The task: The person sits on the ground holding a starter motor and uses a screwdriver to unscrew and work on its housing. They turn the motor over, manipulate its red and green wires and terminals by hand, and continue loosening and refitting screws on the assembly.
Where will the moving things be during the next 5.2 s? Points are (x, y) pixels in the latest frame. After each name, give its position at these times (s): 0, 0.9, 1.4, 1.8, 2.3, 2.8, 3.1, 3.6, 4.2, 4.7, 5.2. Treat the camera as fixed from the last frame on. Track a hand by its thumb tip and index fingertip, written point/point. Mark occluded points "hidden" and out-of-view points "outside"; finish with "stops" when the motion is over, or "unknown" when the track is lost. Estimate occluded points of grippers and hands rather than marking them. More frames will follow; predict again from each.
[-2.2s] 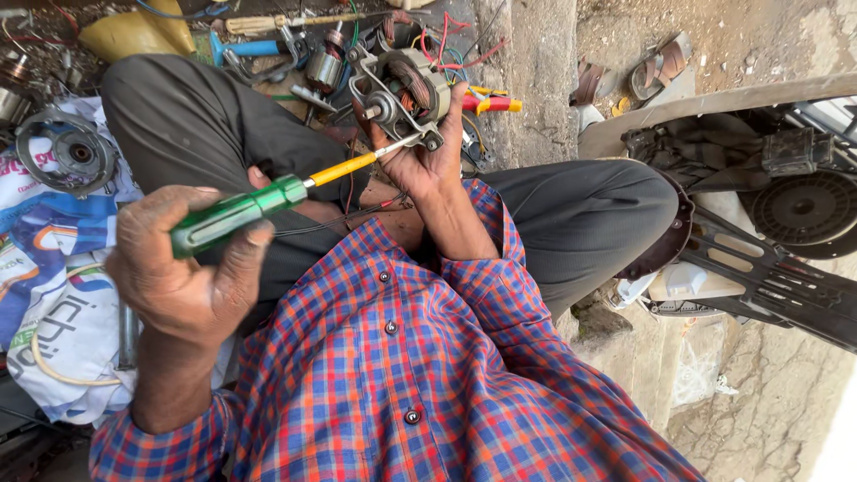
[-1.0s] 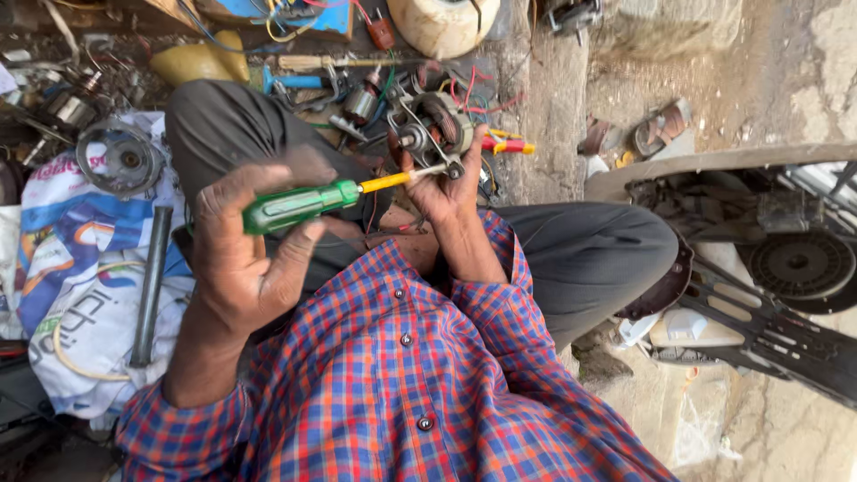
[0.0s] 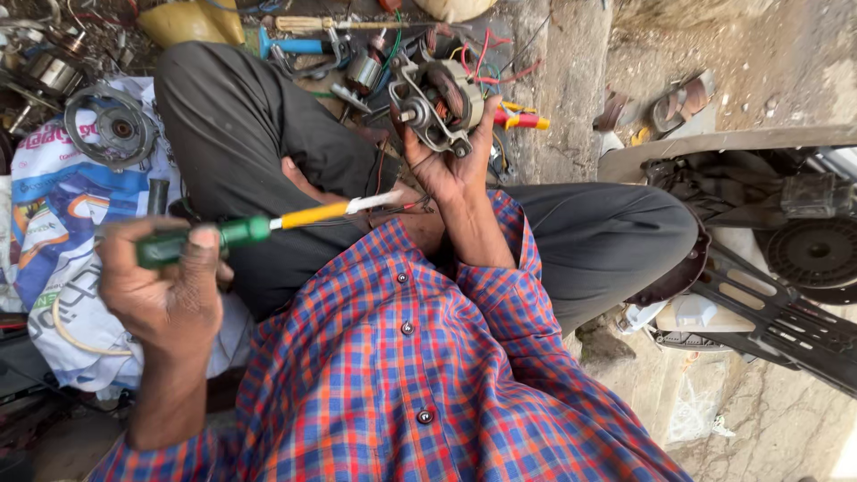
green-handled screwdriver: (268, 225) hidden hidden hidden hidden hidden (316, 270) stops
motor stator with coloured wires: (451, 96) (430, 101) (434, 102) (441, 98) (458, 91) (446, 93) (473, 86) (460, 89) (454, 95) (455, 95) (448, 102)
motor rotor with attached bracket: (420, 110) (378, 89) (380, 89) (398, 106) (414, 98) (402, 100) (431, 94) (425, 107) (435, 132) (414, 121) (319, 98)
long thin bolt: hidden hidden hidden hidden (420, 151) (404, 147) (365, 159) hidden hidden hidden hidden
left hand: (207, 242)/(180, 236) (415, 160)/(427, 100) (419, 157)/(432, 102) (417, 165)/(417, 130) (424, 159)/(405, 136) (410, 148)/(413, 130) (362, 155)/(358, 147) (423, 167)/(423, 97) (432, 150)/(442, 126) (395, 150)/(396, 130) (307, 146)/(306, 117)
right hand: (506, 89)/(428, 66) (500, 100)/(431, 69) (505, 98)/(440, 69) (515, 96)/(449, 62) (534, 101)/(480, 61) (524, 94)/(473, 54) (553, 76)/(476, 49) (517, 80)/(442, 57) (502, 81)/(437, 66) (510, 74)/(442, 55) (499, 81)/(429, 66)

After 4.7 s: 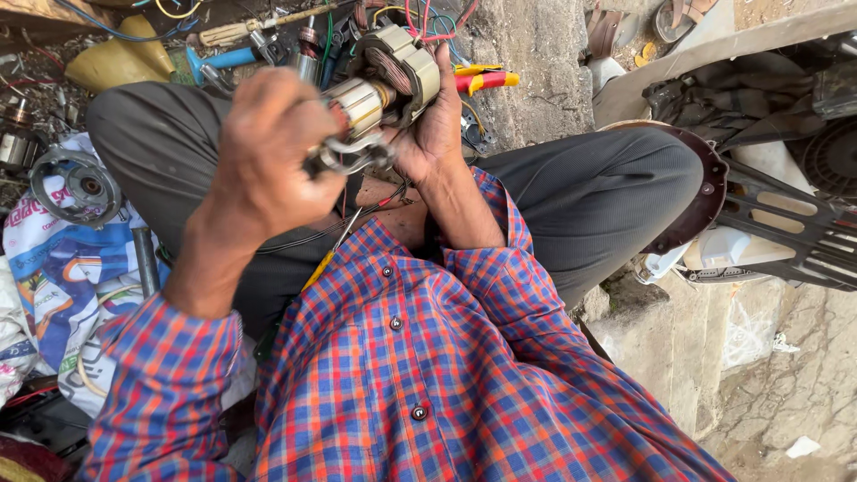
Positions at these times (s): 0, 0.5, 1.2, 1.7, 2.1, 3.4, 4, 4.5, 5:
motor stator with coloured wires: (399, 71) (399, 78) (425, 49) (419, 37) (421, 38) (419, 60) (417, 80) (348, 121) (300, 107)
motor rotor with attached bracket: (352, 112) (263, 107) (252, 86) (245, 71) stops
metal end bracket with brush holders: hidden hidden hidden hidden hidden hidden hidden (384, 66) (351, 75)
black mobile phone: (167, 265) (167, 265) (170, 258) (171, 253) (159, 265) (154, 294) (179, 291) (179, 291) hidden
left hand: (339, 148)/(328, 130) (262, 159)/(250, 131) (224, 147)/(215, 119) (206, 266)/(165, 269) (185, 263)/(168, 250) (201, 283)/(167, 261) (202, 284)/(150, 278) (390, 165)/(284, 66) (326, 161)/(273, 44)
right hand: (452, 33)/(375, 30) (447, 42)/(369, 44) (464, 19)/(395, 21) outside/(376, 4) outside/(386, 5) (464, 18)/(393, 23) (446, 40)/(372, 47) (418, 79)/(361, 61) (344, 133)/(349, 54)

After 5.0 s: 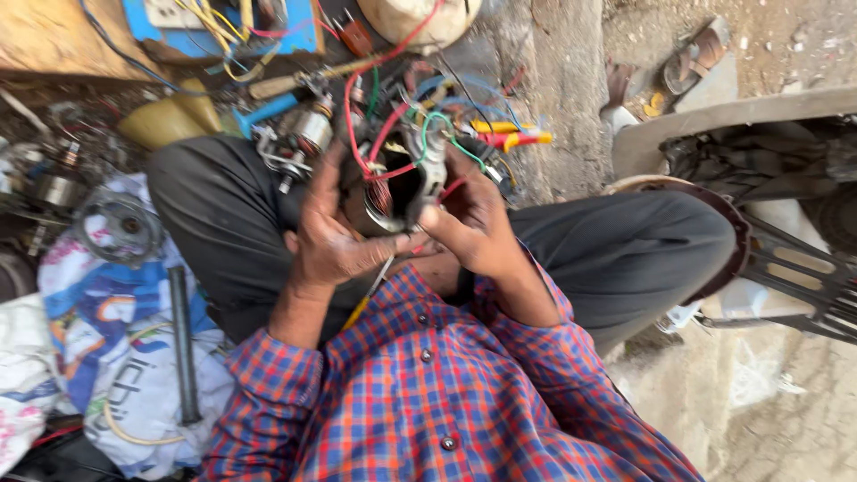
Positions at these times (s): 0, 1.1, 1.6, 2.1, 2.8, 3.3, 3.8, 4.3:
motor stator with coloured wires: (380, 191) (404, 187) (394, 200) (379, 190) (352, 199) (317, 208) (315, 287) (196, 341)
metal end bracket with brush holders: (431, 163) (451, 166) (462, 171) (437, 185) (376, 191) (343, 196) (378, 276) (239, 309)
left hand: (403, 244)/(358, 133) (438, 223)/(385, 146) (423, 245)/(379, 155) (401, 236)/(361, 149) (351, 232)/(353, 156) (319, 237)/(322, 151) (346, 332)/(297, 258) (253, 353)/(147, 329)
right hand: (425, 220)/(425, 140) (471, 175)/(428, 135) (488, 168)/(438, 139) (470, 180)/(424, 125) (390, 211)/(395, 139) (396, 236)/(388, 166) (406, 283)/(399, 259) (251, 319)/(243, 288)

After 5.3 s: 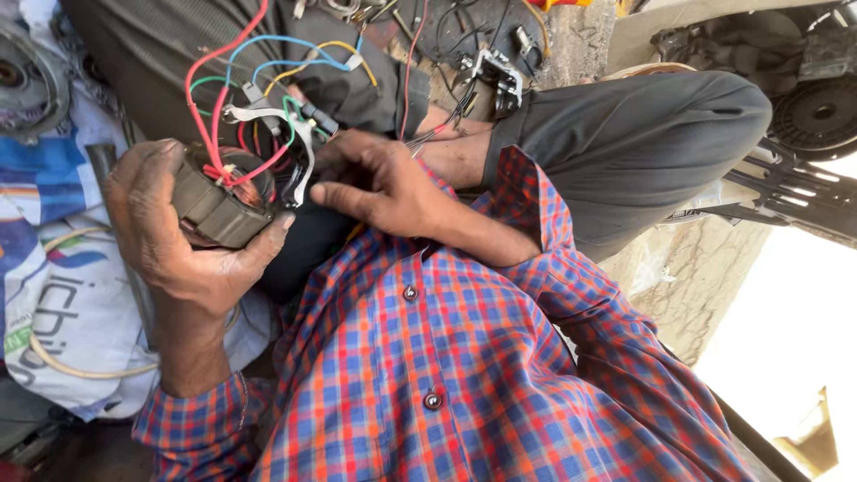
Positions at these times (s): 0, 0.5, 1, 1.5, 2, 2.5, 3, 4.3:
motor stator with coloured wires: (221, 198) (214, 195) (264, 201) (247, 193) (242, 201) (231, 200) (228, 194) (251, 200)
metal end bracket with brush holders: (288, 145) (290, 142) (308, 127) (301, 130) (292, 147) (305, 129) (316, 118) (305, 131)
left hand: (288, 216)/(172, 151) (269, 229)/(145, 144) (303, 221)/(224, 145) (236, 115)/(240, 72) (234, 126)/(239, 107) (230, 111)/(224, 76) (250, 128)/(239, 90) (264, 98)/(251, 50)
right hand: (320, 197)/(311, 173) (488, 100)/(496, 90) (321, 132)/(320, 96) (321, 124)/(313, 95) (314, 151)/(295, 103) (336, 120)/(331, 51) outside (333, 139)/(309, 116)

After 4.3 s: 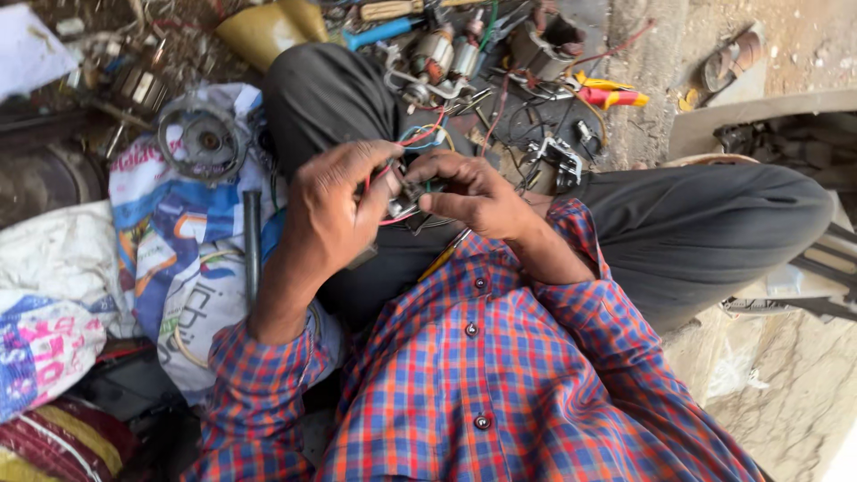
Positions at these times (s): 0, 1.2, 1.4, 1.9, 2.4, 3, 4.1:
metal end bracket with brush holders: (406, 198) (402, 220) (411, 230) (404, 200) (408, 209) (425, 207) (413, 221)
left hand: (384, 174)/(383, 143) (400, 201)/(394, 193) (394, 189)/(391, 181) (385, 175)/(382, 171) (393, 191)/(388, 181) (422, 216)/(416, 208) (401, 216)/(397, 206)
right hand: (424, 205)/(408, 188) (419, 224)/(411, 205) (423, 199)/(410, 193) (412, 221)/(408, 171) (407, 207)/(404, 175) (436, 235)/(442, 206) (431, 229)/(420, 206)

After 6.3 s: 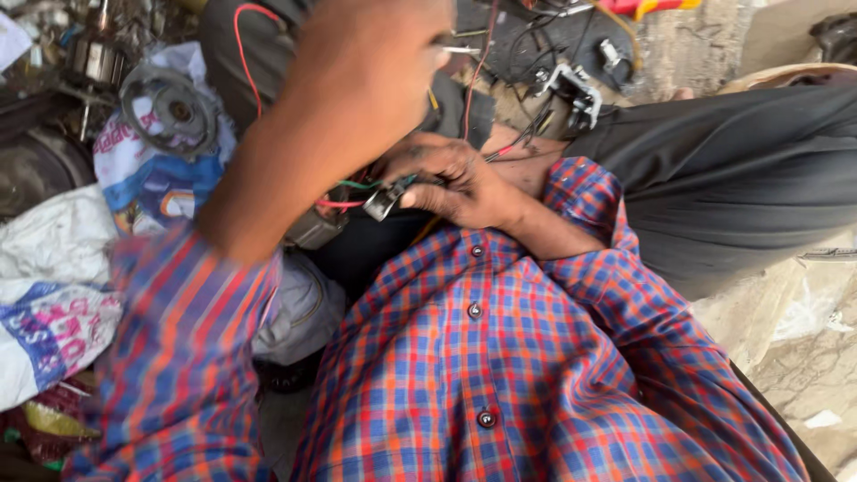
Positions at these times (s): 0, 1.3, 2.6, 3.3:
metal end bracket with brush holders: (388, 197) (407, 189) (387, 199) (382, 197)
left hand: (425, 64)/(411, 51) (392, 221)/(375, 243) (387, 229)/(371, 241) (362, 185)/(335, 178)

